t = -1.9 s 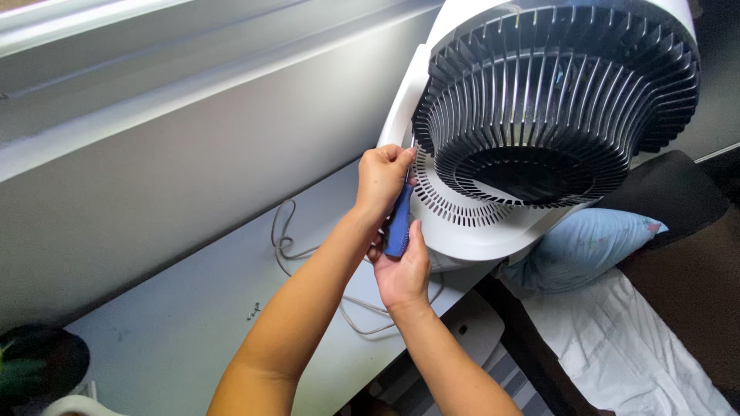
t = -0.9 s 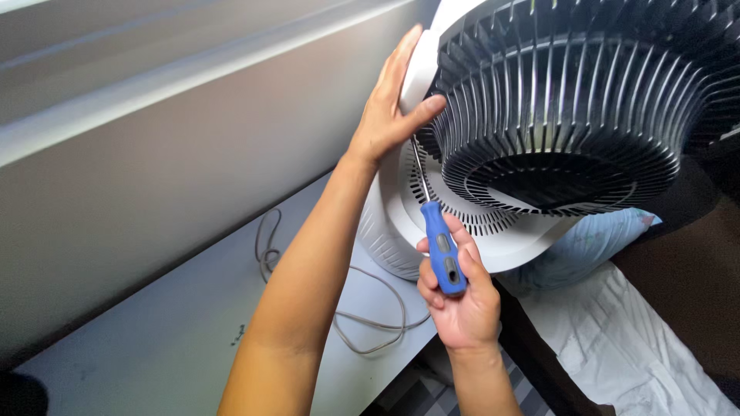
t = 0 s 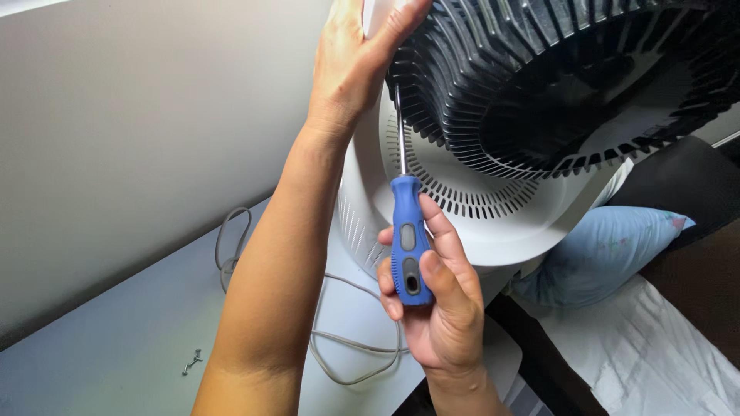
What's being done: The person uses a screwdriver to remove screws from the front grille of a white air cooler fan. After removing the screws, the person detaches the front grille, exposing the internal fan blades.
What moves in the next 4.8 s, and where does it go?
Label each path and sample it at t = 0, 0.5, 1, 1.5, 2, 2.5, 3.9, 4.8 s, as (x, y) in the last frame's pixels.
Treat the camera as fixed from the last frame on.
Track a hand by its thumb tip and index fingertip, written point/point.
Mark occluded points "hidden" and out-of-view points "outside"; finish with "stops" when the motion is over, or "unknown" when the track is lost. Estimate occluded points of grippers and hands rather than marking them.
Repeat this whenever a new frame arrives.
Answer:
blue-handled screwdriver: (407, 214) (400, 223) (414, 230) (410, 215) (404, 209) (423, 203) (387, 204) (385, 195)
left hand: (417, 5)/outside (417, 12)/outside (408, 18)/(410, 17) (409, 15)/(398, 18) (408, 13)/(410, 8) (410, 18)/(406, 19) (418, 199)/(366, 207) (407, 212)/(382, 182)
right hand: (435, 251)/(420, 196) (433, 250)/(401, 212) (447, 267)/(414, 215) (448, 247)/(411, 209) (441, 239)/(406, 201) (463, 227)/(409, 212) (351, 266)/(409, 201) (361, 263)/(401, 240)

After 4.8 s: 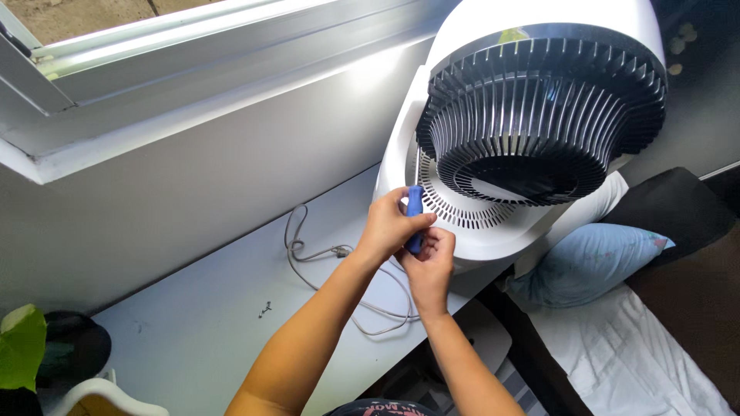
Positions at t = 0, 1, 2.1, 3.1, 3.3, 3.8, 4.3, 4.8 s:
left hand: (427, 218)/(413, 196) (428, 216)/(426, 213) (419, 206)/(414, 184) (418, 203)/(416, 186) (414, 200)/(418, 190) (408, 194)/(416, 183) stops
right hand: (398, 245)/(422, 233) (419, 233)/(425, 224) (416, 229)/(421, 219) (413, 229)/(419, 221) (431, 226)/(418, 219) (418, 227)/(410, 215) (417, 225)/(409, 214) (412, 223)/(406, 212)

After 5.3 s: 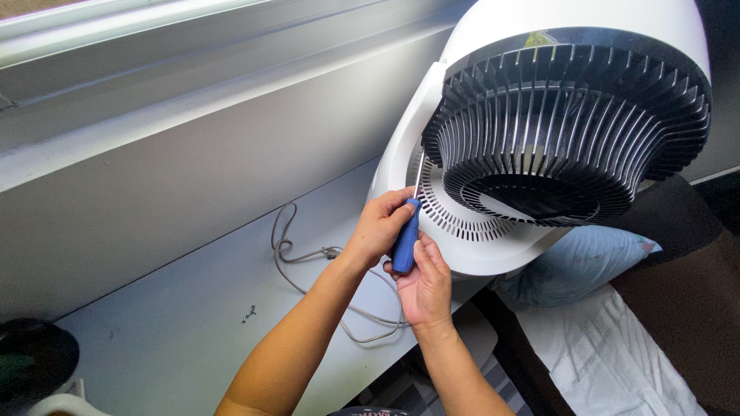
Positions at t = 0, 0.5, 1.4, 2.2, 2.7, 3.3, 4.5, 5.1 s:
blue-handled screwdriver: (409, 222) (433, 233) (412, 222) (416, 227) (423, 227) (427, 230) (447, 223) (443, 223)
left hand: (410, 207)/(420, 192) (410, 160)/(431, 147) (412, 167)/(418, 139) (415, 173)/(419, 138) (416, 176)/(417, 141) (416, 180)/(420, 142) (426, 192)/(419, 146) (423, 186)/(415, 144)
right hand: (421, 243)/(410, 228) (451, 256)/(434, 238) (419, 245)/(403, 223) (431, 249)/(406, 228) (439, 248)/(410, 227) (441, 250)/(413, 226) (466, 246)/(437, 226) (459, 246)/(435, 224)

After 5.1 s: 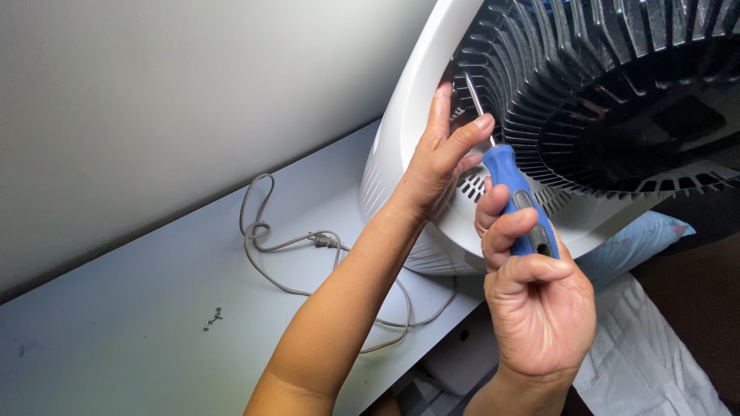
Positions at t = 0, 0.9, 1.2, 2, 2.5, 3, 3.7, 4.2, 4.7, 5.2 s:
blue-handled screwdriver: (509, 183) (433, 191) (437, 184) (424, 187) (419, 183) (423, 193) (418, 190) (425, 222) (398, 271) (288, 356)
small metal screw: hidden hidden hidden hidden hidden hidden hidden (443, 104) (355, 161) (199, 296)
left hand: (483, 121)/(456, 70) (442, 110)/(443, 91) (450, 98)/(458, 96) (467, 102)/(445, 104) (451, 87)/(450, 106) (457, 92)/(459, 99) (440, 108)/(450, 116) (425, 100)/(443, 108) (297, 144)/(304, 135) (179, 275)/(195, 260)
right hand: (540, 217)/(497, 183) (457, 213)/(447, 187) (447, 204)/(476, 174) (410, 220)/(419, 200) (423, 214)/(409, 203) (437, 209)/(417, 194) (422, 216)/(408, 200) (429, 262)/(416, 240) (420, 308)/(402, 288) (318, 384)/(305, 368)

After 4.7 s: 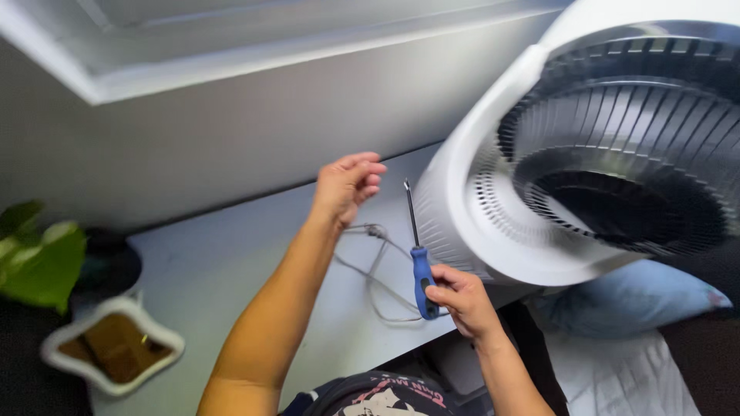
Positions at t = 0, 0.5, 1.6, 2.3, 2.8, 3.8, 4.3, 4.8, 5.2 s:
blue-handled screwdriver: (420, 263) (334, 305) (356, 302) (574, 332) (572, 310) (577, 305) (602, 318) (594, 314) (610, 303)
small metal screw: (406, 184) (290, 251) hidden hidden hidden hidden hidden hidden hidden
left hand: (369, 165)/(374, 159) (283, 235)/(291, 228) (322, 267)/(316, 265) (481, 178)/(512, 167) (486, 191)/(518, 183) (512, 197)/(531, 179) (494, 202)/(525, 201) (466, 209)/(494, 227) (503, 204)/(524, 187)
right hand: (430, 291)/(420, 276) (351, 328)/(344, 317) (367, 331)/(362, 316) (576, 357)/(567, 332) (576, 332)/(575, 307) (591, 329)/(578, 296) (620, 339)/(593, 315) (609, 334)/(588, 308) (625, 324)/(612, 296)

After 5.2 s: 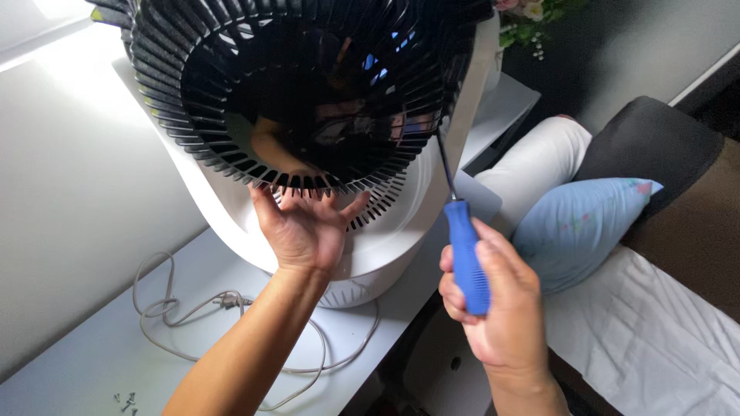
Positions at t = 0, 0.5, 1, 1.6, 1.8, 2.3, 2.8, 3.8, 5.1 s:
blue-handled screwdriver: (461, 231) (478, 238) (468, 232) (461, 242) (465, 237) (457, 241) (461, 241) (473, 239) (297, 339)
left hand: (248, 184)/(303, 152) (320, 215)/(337, 196) (485, 255)/(464, 247) (473, 242)/(471, 232) (462, 242)/(475, 229) (466, 245)/(467, 250) (462, 250)/(476, 236) (456, 233)/(470, 210) (242, 323)/(247, 297)
right hand: (487, 248)/(464, 220) (460, 275)/(511, 237) (452, 292)/(501, 231) (504, 279)/(479, 265) (497, 274)/(490, 249) (475, 284)/(474, 263) (480, 279)/(460, 270) (504, 268)/(491, 238) (326, 374)/(312, 341)

